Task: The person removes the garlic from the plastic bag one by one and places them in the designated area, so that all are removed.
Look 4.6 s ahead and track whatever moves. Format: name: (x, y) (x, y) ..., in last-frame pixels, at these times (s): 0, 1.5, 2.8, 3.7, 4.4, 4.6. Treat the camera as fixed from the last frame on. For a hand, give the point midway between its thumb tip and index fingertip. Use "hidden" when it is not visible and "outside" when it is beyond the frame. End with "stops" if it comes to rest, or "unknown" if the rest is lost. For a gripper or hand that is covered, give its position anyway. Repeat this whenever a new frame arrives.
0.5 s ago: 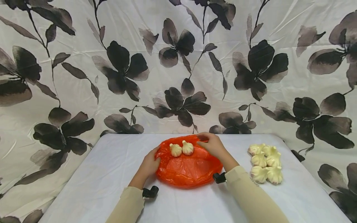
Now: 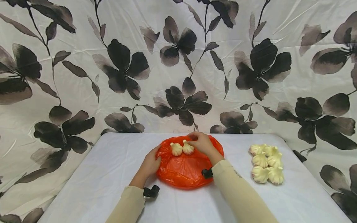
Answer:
white garlic bulb: (188, 148) (193, 142) (233, 139) (246, 150) (247, 152) (247, 153)
right hand: (182, 139) (186, 134) (228, 130) (240, 140) (242, 144) (242, 146)

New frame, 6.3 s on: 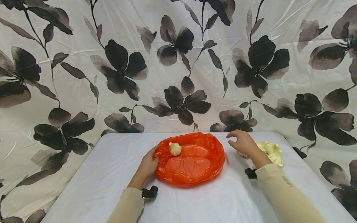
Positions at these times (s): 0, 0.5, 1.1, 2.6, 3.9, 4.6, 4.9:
white garlic bulb: (175, 149) (175, 149) (175, 149) (175, 149) (176, 147) (187, 146) (195, 146)
right hand: (222, 140) (203, 137) (192, 136) (166, 142) (169, 141) (181, 136) (190, 135)

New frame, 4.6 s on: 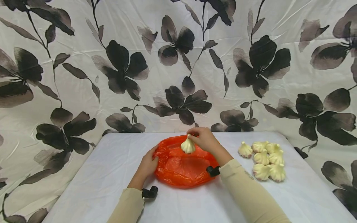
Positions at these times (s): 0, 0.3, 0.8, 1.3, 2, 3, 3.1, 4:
white garlic bulb: (188, 146) (195, 146) (207, 147) (223, 147) (244, 148) (248, 160) stops
right hand: (182, 136) (190, 135) (201, 136) (217, 137) (239, 138) (241, 151) stops

